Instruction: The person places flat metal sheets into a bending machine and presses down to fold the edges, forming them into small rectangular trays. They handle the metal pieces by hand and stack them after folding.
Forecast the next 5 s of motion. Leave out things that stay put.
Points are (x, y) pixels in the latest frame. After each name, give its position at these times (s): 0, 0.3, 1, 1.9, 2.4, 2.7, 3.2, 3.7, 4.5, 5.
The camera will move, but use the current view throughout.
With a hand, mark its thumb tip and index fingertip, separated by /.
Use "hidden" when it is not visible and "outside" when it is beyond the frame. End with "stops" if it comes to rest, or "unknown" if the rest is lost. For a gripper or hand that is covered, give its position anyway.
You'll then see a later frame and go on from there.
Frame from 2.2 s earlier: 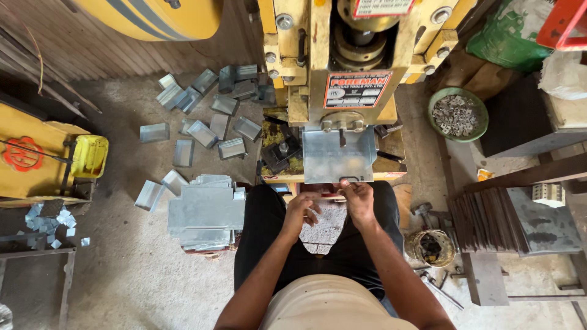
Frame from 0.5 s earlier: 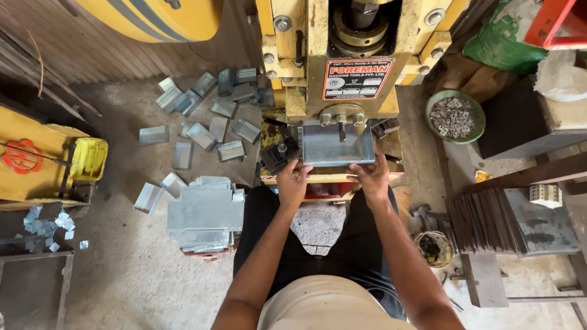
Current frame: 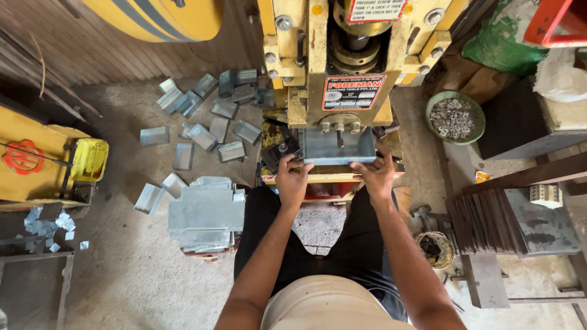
galvanized sheet metal tray blank: (338, 146) (340, 147) (314, 210) (189, 120) stops
galvanized sheet metal tray blank: (205, 210) (205, 210) (205, 210) (200, 218) (201, 208) (206, 212) (326, 185) (337, 173) (335, 164) (335, 164)
left hand: (312, 165)/(296, 156) (322, 171)/(299, 149) (289, 218)/(286, 221) (236, 246)/(233, 216) (217, 231)/(215, 223) (168, 218)/(172, 217) (291, 183)/(287, 176) (308, 190)/(301, 178) (303, 181)/(306, 170) (282, 175)/(303, 171)
right hand: (352, 164)/(373, 146) (351, 162)/(373, 140) (341, 215)/(346, 198) (328, 222)/(320, 216) (328, 213)/(321, 209) (321, 220)/(315, 212) (357, 214)/(353, 210) (371, 193)/(378, 175) (367, 188)/(373, 172) (403, 177)/(371, 169)

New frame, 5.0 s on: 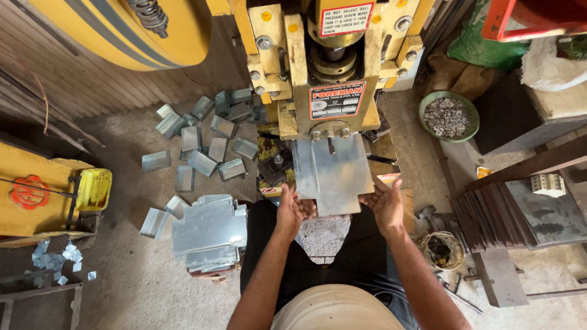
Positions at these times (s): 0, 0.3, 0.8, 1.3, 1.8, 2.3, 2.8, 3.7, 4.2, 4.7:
galvanized sheet metal tray blank: (332, 172) (333, 169) (315, 181) (307, 201) (331, 181) (336, 176) (334, 173) (337, 160) (353, 166) (333, 167)
left hand: (281, 186)/(302, 181) (279, 186)/(308, 181) (325, 207)/(340, 201) (312, 231)/(317, 225) (309, 199)/(309, 193) (298, 191)/(300, 189) (303, 201)/(307, 200) (279, 192)/(301, 190) (318, 199)/(326, 192) (310, 197)/(305, 180)
right hand: (400, 180)/(369, 175) (373, 164)/(361, 167) (347, 247)/(333, 240) (392, 194)/(383, 188) (379, 202)/(378, 200) (392, 198)/(381, 192) (373, 197)/(379, 175) (402, 175)/(374, 174) (374, 189)/(378, 177) (352, 193)/(345, 198)

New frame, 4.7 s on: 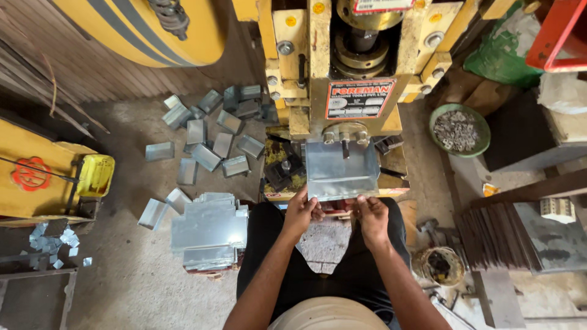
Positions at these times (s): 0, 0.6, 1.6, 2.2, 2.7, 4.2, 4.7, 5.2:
galvanized sheet metal tray blank: (341, 170) (340, 168) (346, 208) (338, 163) (342, 162) (252, 203) (179, 157) (179, 157)
left hand: (316, 199)/(311, 181) (322, 217)/(327, 212) (310, 190)/(324, 195) (313, 186)/(309, 175) (315, 184)/(301, 173) (234, 226)/(230, 219) (227, 242)/(222, 226) (199, 264)/(188, 259)
right hand: (358, 197)/(351, 202) (358, 195)/(356, 197) (392, 189)/(373, 180) (362, 182)/(371, 165) (365, 180)/(377, 166) (326, 259)/(318, 243) outside outside

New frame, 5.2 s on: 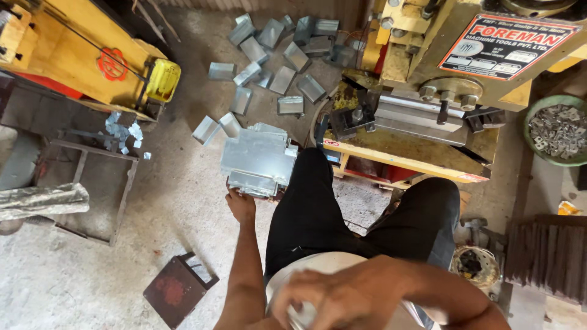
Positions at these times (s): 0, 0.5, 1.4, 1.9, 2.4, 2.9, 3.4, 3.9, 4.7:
galvanized sheet metal tray blank: (258, 157) (258, 157) (255, 161) (257, 157) (309, 169) (419, 162) (420, 151) (423, 148) (447, 145)
left hand: (244, 193)/(234, 185) (243, 191)/(244, 177) (244, 188)/(254, 174) (249, 172)/(244, 172) (265, 171)/(266, 168) (374, 174)/(366, 155) (377, 157)/(373, 141) (370, 145)/(379, 139) (372, 146)/(403, 150)
right hand: outside outside (305, 243)/(290, 224) (403, 214)/(391, 207) (413, 218)/(405, 203) (447, 198)/(436, 196) (453, 186)/(452, 177) (452, 186)/(456, 177) (486, 162)/(482, 153)

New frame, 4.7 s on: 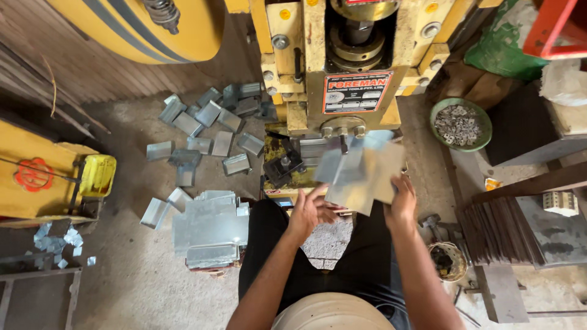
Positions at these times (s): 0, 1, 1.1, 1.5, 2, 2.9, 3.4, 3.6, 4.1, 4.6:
galvanized sheet metal tray blank: (360, 171) (336, 177) (335, 175) (336, 177) (338, 175) (339, 169) (340, 175) (335, 174) (336, 171) (345, 160)
left hand: (299, 190)/(329, 184) (307, 205)/(314, 206) (303, 203)/(309, 197) (299, 198)/(307, 192) (293, 192)/(308, 201) (292, 188)/(323, 196) (314, 201)/(307, 186) (309, 200)/(303, 184) (312, 219)/(320, 212) (342, 174)/(347, 176)
right hand: (393, 176)/(389, 169) (377, 199)/(379, 179) (374, 199)/(377, 179) (376, 204)/(379, 186) (391, 196)/(380, 186) (377, 170)/(370, 173) (348, 208)/(339, 207) (341, 202)/(334, 204) (341, 197)/(338, 198) (378, 194)/(356, 198)

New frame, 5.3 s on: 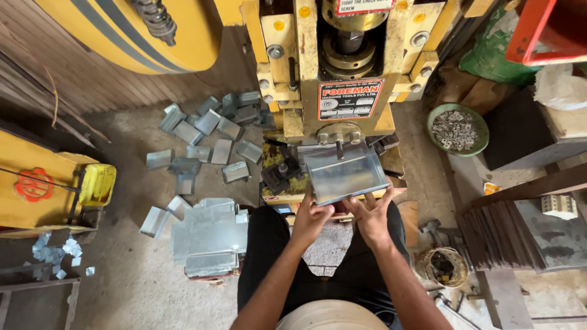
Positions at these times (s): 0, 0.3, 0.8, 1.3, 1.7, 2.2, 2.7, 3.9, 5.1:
galvanized sheet metal tray blank: (344, 171) (338, 167) (339, 165) (346, 170) (337, 161) (349, 192) (301, 240) (185, 122) (185, 122)
galvanized sheet metal tray blank: (209, 232) (209, 232) (209, 232) (209, 232) (209, 232) (209, 232) (209, 232) (204, 228) (348, 193)
left hand: (332, 209)/(313, 183) (316, 188)/(313, 183) (317, 186)/(304, 170) (328, 196)/(310, 174) (311, 201)/(300, 182) (321, 217)/(309, 198) (280, 251)/(281, 254) (236, 247)/(230, 210) (315, 210)/(318, 206)
right hand: (353, 200)/(381, 177) (355, 187)/(369, 167) (357, 186)/(371, 168) (354, 187)/(368, 170) (375, 178)/(365, 172) (390, 190)/(372, 185) (325, 247)/(324, 227) (327, 242)/(321, 238) (378, 214)/(373, 205)

